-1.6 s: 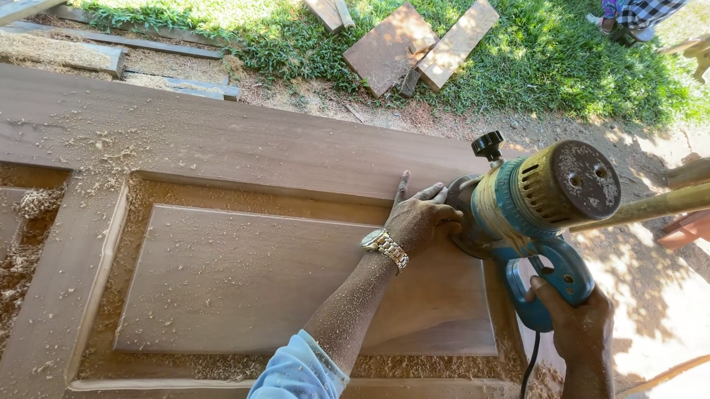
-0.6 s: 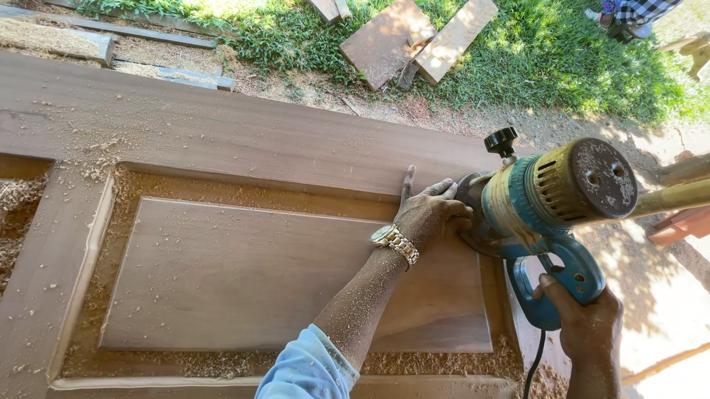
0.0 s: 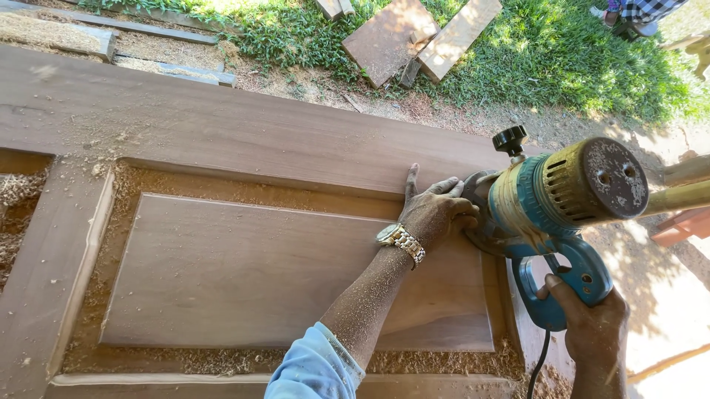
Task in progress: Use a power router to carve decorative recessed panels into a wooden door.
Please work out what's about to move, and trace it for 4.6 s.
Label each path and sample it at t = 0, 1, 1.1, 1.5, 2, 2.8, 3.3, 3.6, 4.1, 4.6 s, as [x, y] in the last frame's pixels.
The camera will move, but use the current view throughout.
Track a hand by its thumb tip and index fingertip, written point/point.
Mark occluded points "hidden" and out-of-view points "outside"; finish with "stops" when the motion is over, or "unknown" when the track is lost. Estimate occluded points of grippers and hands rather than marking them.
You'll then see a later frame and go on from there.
teal power router: [550, 207] [548, 206] [548, 207] [544, 210] [543, 215] [530, 214] [527, 217] [523, 218] [519, 217] [516, 219]
left hand: [473, 222]/[475, 214] [472, 220]/[474, 215] [473, 219]/[474, 216] [471, 223]/[474, 217] [472, 230]/[473, 222] [464, 230]/[469, 219] [464, 233]/[470, 222] [462, 234]/[468, 223] [458, 235]/[467, 225] [454, 231]/[465, 226]
right hand: [553, 281]/[560, 272] [552, 279]/[562, 272] [554, 280]/[562, 273] [551, 282]/[559, 275] [550, 288]/[558, 281] [543, 287]/[546, 282] [542, 289]/[546, 284] [537, 291]/[543, 286] [530, 290]/[539, 284] [529, 291]/[538, 281]

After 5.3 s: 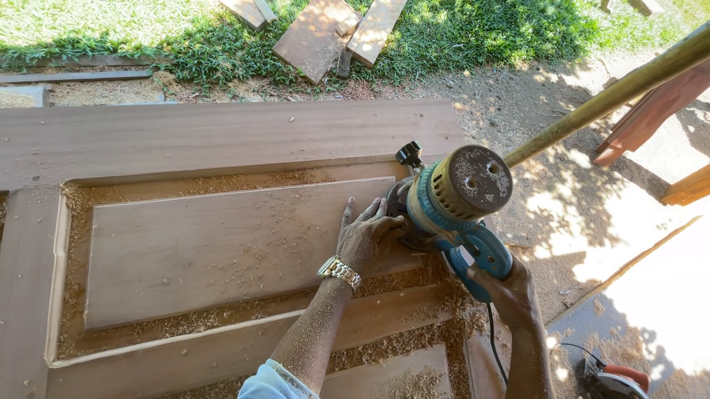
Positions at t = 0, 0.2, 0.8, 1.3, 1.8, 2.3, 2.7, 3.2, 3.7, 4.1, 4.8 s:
teal power router: [447, 205] [448, 207] [448, 211] [455, 217] [460, 223] [466, 224] [469, 230] [474, 236] [474, 239] stops
left hand: [398, 231]/[402, 220] [400, 232]/[403, 222] [403, 257]/[407, 225] [397, 240]/[412, 225] [407, 251]/[411, 235] [411, 248]/[415, 235] [411, 251]/[416, 238] [401, 247]/[419, 240] [410, 259]/[417, 248] [403, 262]/[416, 249] [409, 265]/[417, 251]
right hand: [470, 271]/[483, 260] [471, 273]/[482, 262] [471, 278]/[480, 269] [477, 283]/[488, 269] [477, 292]/[486, 284] [481, 294]/[489, 288] [482, 302]/[490, 298] [484, 309]/[486, 301] [484, 313]/[488, 305] [482, 315]/[484, 306] [482, 319]/[492, 288]

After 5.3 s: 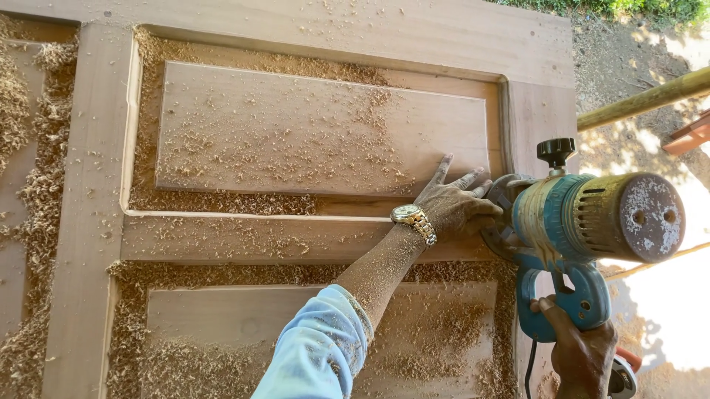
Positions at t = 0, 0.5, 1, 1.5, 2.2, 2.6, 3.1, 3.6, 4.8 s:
teal power router: [580, 227] [581, 229] [582, 231] [581, 231] [576, 235] [572, 232] [570, 232] [560, 224] [536, 223]
left hand: [492, 225]/[501, 214] [496, 229]/[501, 217] [496, 230]/[501, 219] [499, 228]/[497, 218] [495, 230]/[497, 210] [501, 232]/[496, 212] [501, 227]/[494, 217] [504, 220]/[501, 206] [496, 222]/[484, 209]
right hand: [547, 303]/[567, 278] [547, 305]/[550, 297] [550, 306]/[565, 282] [548, 300]/[568, 276] [545, 303]/[564, 279] [545, 302]/[562, 276] [544, 305]/[563, 279] [533, 296]/[536, 288] [513, 292]/[533, 268]

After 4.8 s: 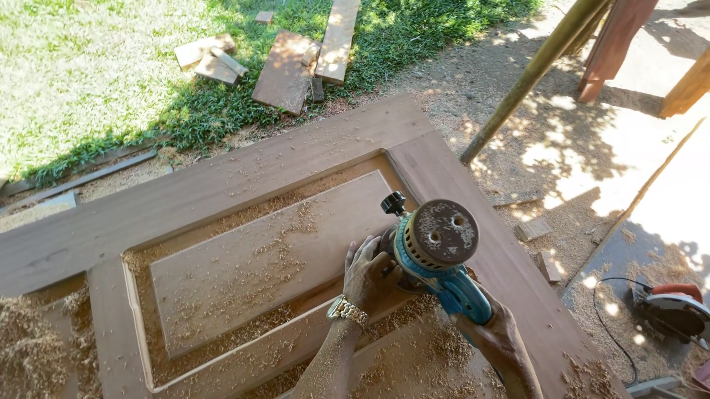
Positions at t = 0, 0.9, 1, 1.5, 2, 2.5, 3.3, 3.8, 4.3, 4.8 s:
teal power router: [433, 249] [425, 251] [424, 250] [421, 251] [416, 252] [410, 255] [403, 258] [399, 258] [396, 258] [392, 259]
left hand: [401, 269]/[389, 264] [396, 267]/[386, 266] [397, 268]/[387, 265] [397, 271]/[386, 262] [393, 272]/[385, 257] [388, 274]/[378, 250] [381, 278]/[371, 260] [380, 278]/[369, 264] [378, 279]/[365, 265] [372, 280]/[359, 270]
right hand: [450, 317]/[463, 283] [451, 322]/[458, 277] [449, 321]/[457, 278] [445, 318]/[454, 273] [441, 320]/[452, 274] [438, 322]/[446, 274] [431, 325]/[439, 276] [428, 325]/[435, 277] [424, 324]/[431, 275] [423, 324]/[427, 275]

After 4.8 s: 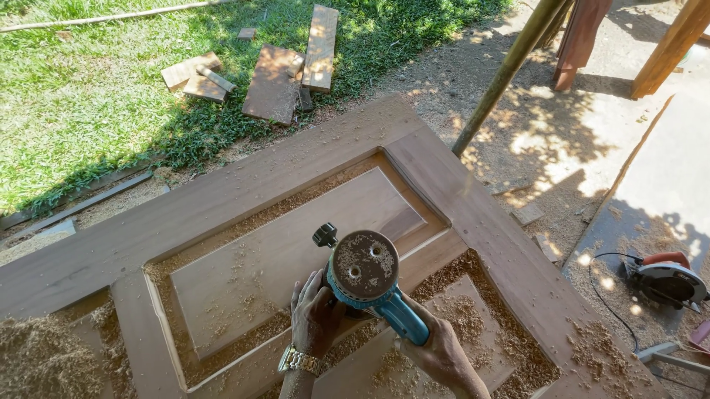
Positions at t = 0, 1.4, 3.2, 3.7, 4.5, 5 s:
teal power router: [364, 277] [365, 285] [359, 291] [356, 297] [357, 296] [352, 301]
left hand: [346, 299]/[333, 289] [339, 305]/[327, 301] [324, 320]/[315, 319] [322, 324]/[312, 325] [318, 325]/[310, 329] [314, 331]/[306, 336]

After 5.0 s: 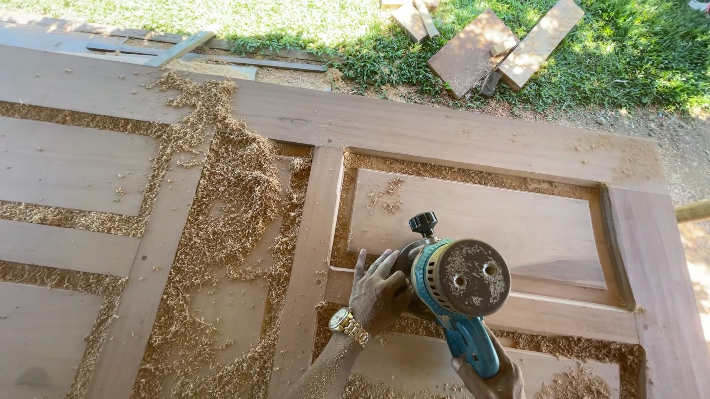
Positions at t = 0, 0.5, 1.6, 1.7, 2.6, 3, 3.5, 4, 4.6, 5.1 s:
teal power router: [456, 286] [445, 288] [422, 294] [420, 293] [378, 298] [357, 304] [337, 310] [322, 313] [304, 315] [293, 318]
left hand: [411, 287]/[400, 286] [400, 291]/[388, 287] [379, 297]/[371, 294] [377, 297]/[370, 294] [334, 305]/[329, 303] [312, 312]/[302, 313] [288, 321]/[281, 321] [274, 325]/[266, 327] [256, 327]/[249, 329] [248, 331]/[240, 328]
right hand: [457, 354]/[480, 323] [446, 358]/[467, 323] [428, 369]/[452, 327] [426, 367]/[450, 326] [385, 371]/[411, 326] [361, 377]/[389, 332] [347, 384]/[376, 338] [333, 386]/[361, 337] [320, 386]/[346, 339] [311, 388]/[336, 339]

